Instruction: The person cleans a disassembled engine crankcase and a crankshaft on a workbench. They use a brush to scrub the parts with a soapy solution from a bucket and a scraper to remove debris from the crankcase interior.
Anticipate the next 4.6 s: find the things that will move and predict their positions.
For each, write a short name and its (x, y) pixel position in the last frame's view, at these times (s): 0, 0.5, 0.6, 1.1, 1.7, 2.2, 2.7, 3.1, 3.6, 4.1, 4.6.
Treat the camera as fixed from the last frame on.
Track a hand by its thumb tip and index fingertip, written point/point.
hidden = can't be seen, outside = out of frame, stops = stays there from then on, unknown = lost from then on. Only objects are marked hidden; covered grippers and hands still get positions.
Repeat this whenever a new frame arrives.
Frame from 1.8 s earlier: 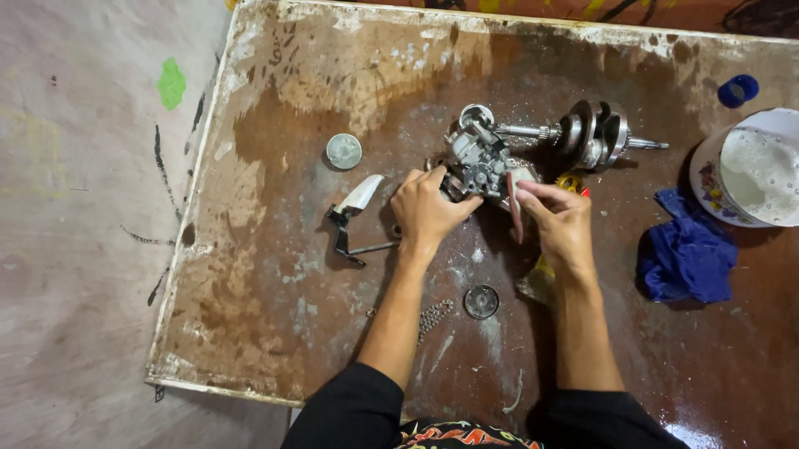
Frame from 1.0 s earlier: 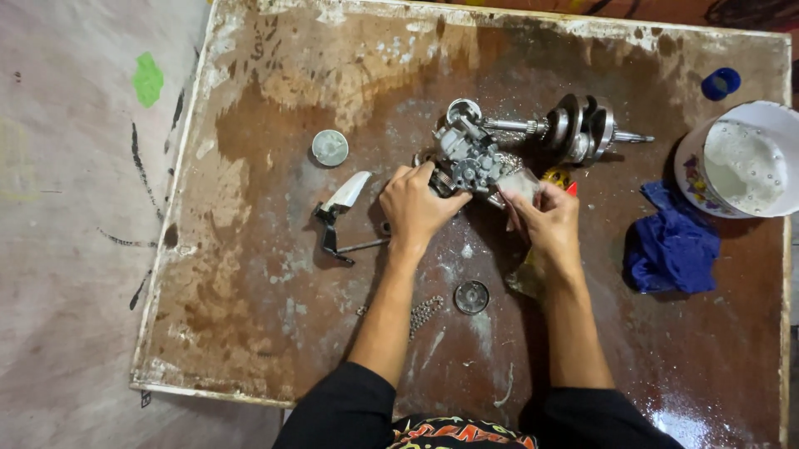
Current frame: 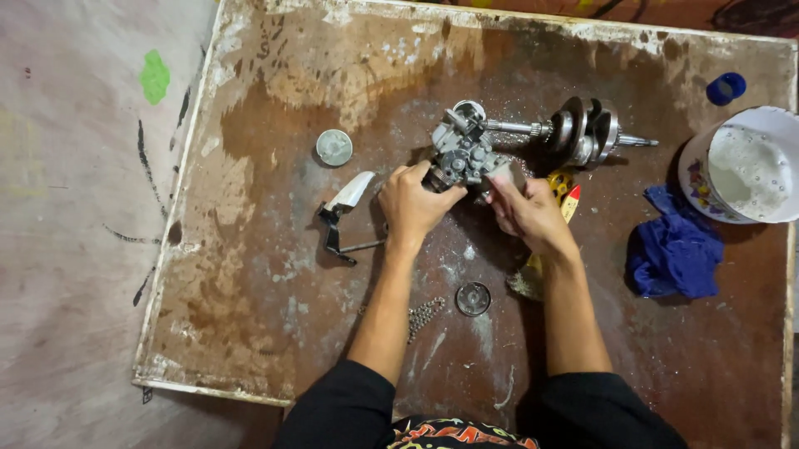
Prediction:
folded reddish sandpaper: (502, 185) (503, 180) (502, 179) (517, 191) (508, 183) (511, 192) (513, 187) (515, 184) (528, 188) (536, 202) (515, 195)
right hand: (499, 179)/(492, 200) (496, 176)/(498, 201) (491, 177)/(495, 201) (509, 186)/(506, 209) (495, 179)/(497, 198) (503, 187)/(496, 203) (503, 180)/(495, 203) (505, 181)/(498, 203) (518, 201)/(512, 209) (544, 185)/(540, 186) (512, 192)/(507, 177)

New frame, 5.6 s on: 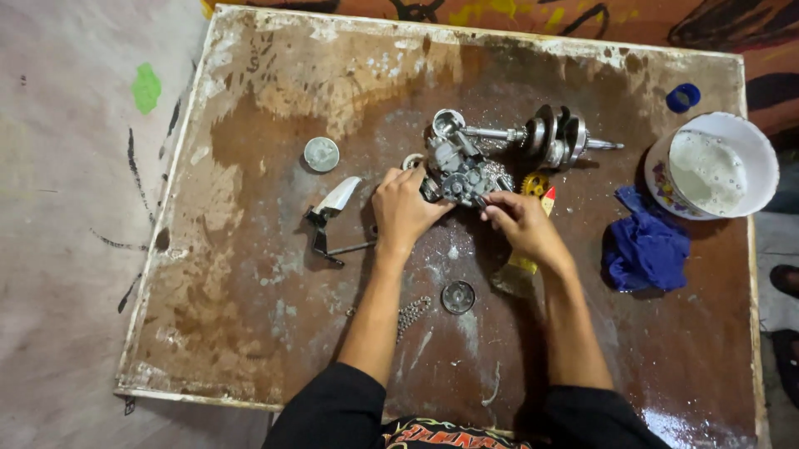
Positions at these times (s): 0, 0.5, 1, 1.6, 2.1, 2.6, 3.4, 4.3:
folded reddish sandpaper: (497, 206) (502, 200) (519, 183) (509, 189) (514, 182) (503, 188) (525, 208) (515, 191)
left hand: (462, 195)/(432, 168) (457, 193)/(429, 166) (454, 194)/(426, 174) (455, 196)/(426, 173) (455, 195)/(427, 176) (456, 194)/(429, 174) (457, 206)/(428, 174) (462, 204)/(437, 186)
right hand: (489, 210)/(486, 200) (499, 199)/(493, 192) (529, 182)/(528, 178) (501, 191)/(502, 181) (505, 183)/(502, 175) (497, 189)/(495, 184) (520, 208)/(525, 208) (521, 197)/(528, 186)

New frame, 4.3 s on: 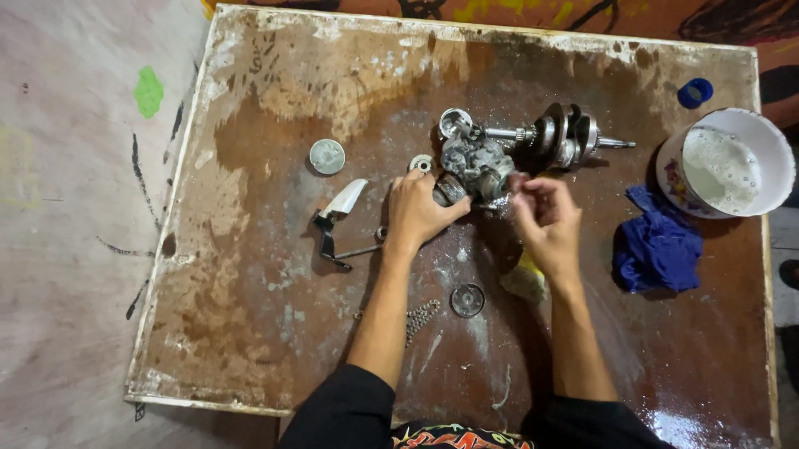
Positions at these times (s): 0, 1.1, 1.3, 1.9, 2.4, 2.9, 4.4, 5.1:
folded reddish sandpaper: (521, 190) (536, 178) (522, 165) (514, 168) (506, 166) (502, 164) (548, 155) (501, 186)
right hand: (526, 195)/(534, 184) (541, 186)/(551, 169) (532, 168)/(531, 159) (523, 169)/(517, 161) (516, 158)/(505, 157) (518, 159)/(507, 152) (568, 156)/(559, 162) (508, 186)/(504, 167)

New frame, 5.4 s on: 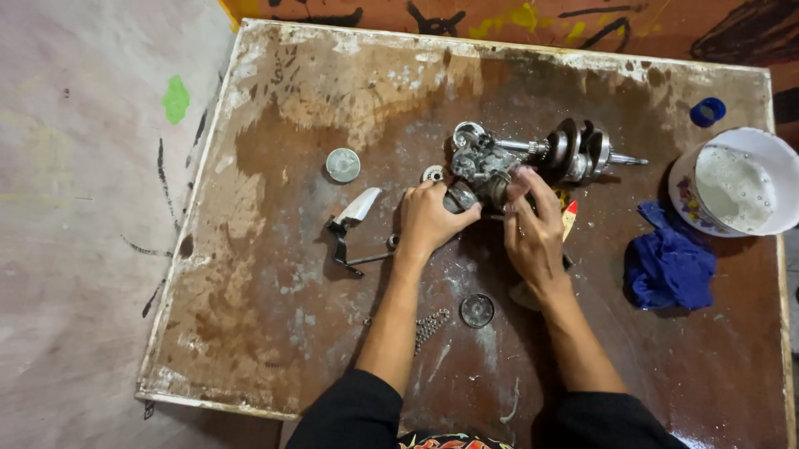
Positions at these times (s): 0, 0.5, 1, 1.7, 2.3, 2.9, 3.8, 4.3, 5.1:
folded reddish sandpaper: (516, 195) (500, 205) (505, 201) (533, 205) (527, 197) (528, 191) (534, 189) (515, 198) (531, 209)
right hand: (516, 206)/(512, 182) (503, 219)/(492, 195) (504, 217)/(495, 202) (524, 216)/(521, 205) (524, 197)/(525, 180) (505, 188)/(522, 173) (525, 179)/(547, 164) (503, 194)/(517, 163) (517, 219)/(542, 174)

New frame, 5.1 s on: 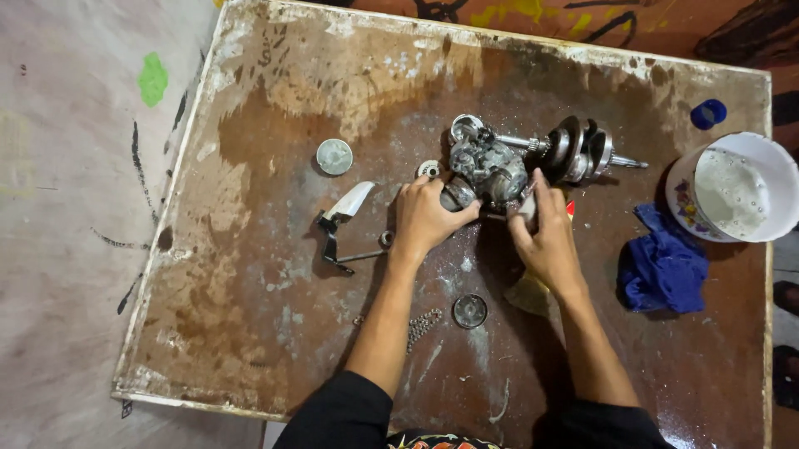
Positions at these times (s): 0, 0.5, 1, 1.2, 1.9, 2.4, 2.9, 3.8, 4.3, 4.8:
folded reddish sandpaper: (528, 203) (515, 186) (514, 199) (523, 208) (524, 202) (532, 167) (514, 189) (506, 162) (492, 218) (475, 211)
left hand: (478, 205)/(451, 186) (477, 202)/(450, 188) (479, 204)/(450, 188) (480, 205)/(450, 191) (476, 204)/(445, 193) (478, 204)/(448, 192) (477, 202)/(451, 184) (474, 206)/(444, 189) (475, 209)/(443, 192) (450, 206)/(437, 172)
right hand: (513, 213)/(539, 167) (499, 218)/(532, 164) (510, 220)/(521, 181) (522, 222)/(523, 207) (536, 209)/(526, 196) (518, 192)/(527, 157) (516, 201)/(518, 180) (510, 181)/(508, 156) (498, 234)/(495, 225) (476, 233)/(470, 215)

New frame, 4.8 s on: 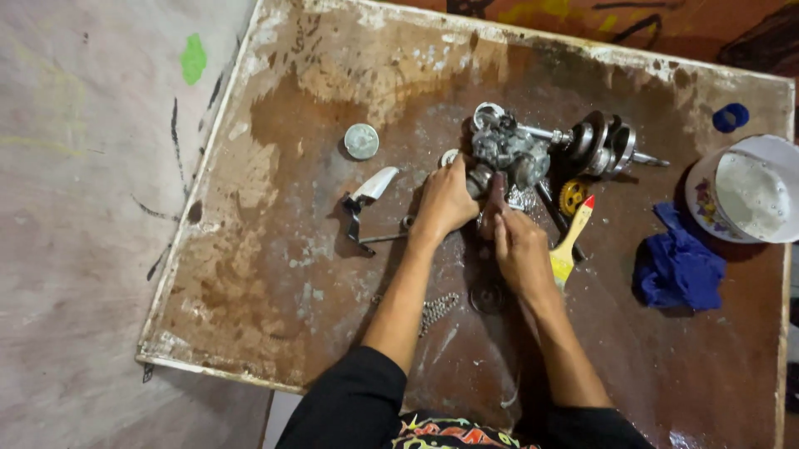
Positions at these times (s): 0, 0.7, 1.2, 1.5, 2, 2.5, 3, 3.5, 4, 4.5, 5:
grey metal engine casing: (509, 157) (491, 162) (493, 160) (491, 159) (486, 157) (501, 170) (505, 178) stops
folded reddish sandpaper: (496, 197) (495, 218) (474, 184) (469, 181) (475, 192) (479, 192) (628, 244) stops
yellow paintbrush with red tip: (567, 246) (567, 246) (567, 246) (567, 246) (567, 246) (567, 246) (567, 246) (569, 246) outside (788, 172) (784, 176)
left hand: (470, 192)/(459, 158) (476, 200)/(464, 160) (469, 198)/(458, 171) (461, 189)/(454, 171) (465, 188)/(453, 171) (466, 198)/(459, 168) (480, 218)/(463, 165) (483, 212)/(466, 173) stops
right hand: (496, 218)/(491, 200) (486, 226)/(490, 217) (467, 207)/(463, 184) (469, 200)/(467, 171) (473, 202)/(468, 183) (494, 218)/(485, 194) (594, 243)/(636, 231) (569, 249)/(583, 253) outside (789, 179)/(791, 175) (777, 182)/(786, 176)

